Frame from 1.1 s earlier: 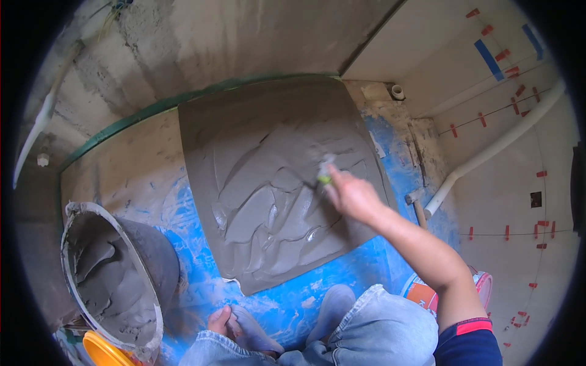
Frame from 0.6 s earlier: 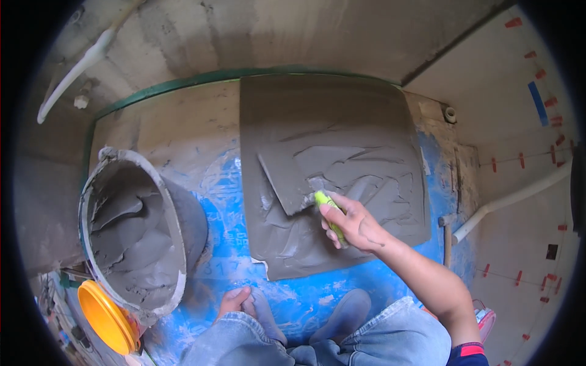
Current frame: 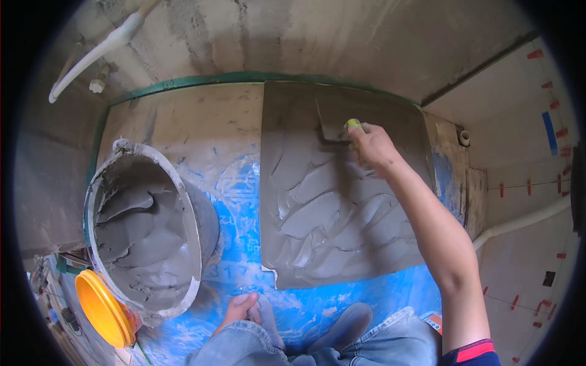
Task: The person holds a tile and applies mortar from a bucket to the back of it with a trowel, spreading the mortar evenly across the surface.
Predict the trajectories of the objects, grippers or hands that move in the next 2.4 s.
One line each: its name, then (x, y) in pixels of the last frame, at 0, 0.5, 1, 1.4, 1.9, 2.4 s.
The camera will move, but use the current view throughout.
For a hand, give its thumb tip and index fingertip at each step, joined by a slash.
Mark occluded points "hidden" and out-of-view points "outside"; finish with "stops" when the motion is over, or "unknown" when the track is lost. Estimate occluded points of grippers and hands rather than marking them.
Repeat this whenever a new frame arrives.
trowel with green handle: (341, 125) (340, 141) (347, 187) (417, 192) (418, 220) (438, 197)
left hand: (253, 294)/(258, 308) (252, 296)/(256, 310) (249, 297)/(251, 309) (249, 286)/(254, 298) (250, 287)/(250, 287) (250, 297)/(246, 291)
right hand: (350, 128)/(349, 135) (350, 138)/(350, 147) (366, 201)/(372, 192) (424, 211)/(430, 206) (427, 239)/(428, 233) (447, 209)/(438, 214)

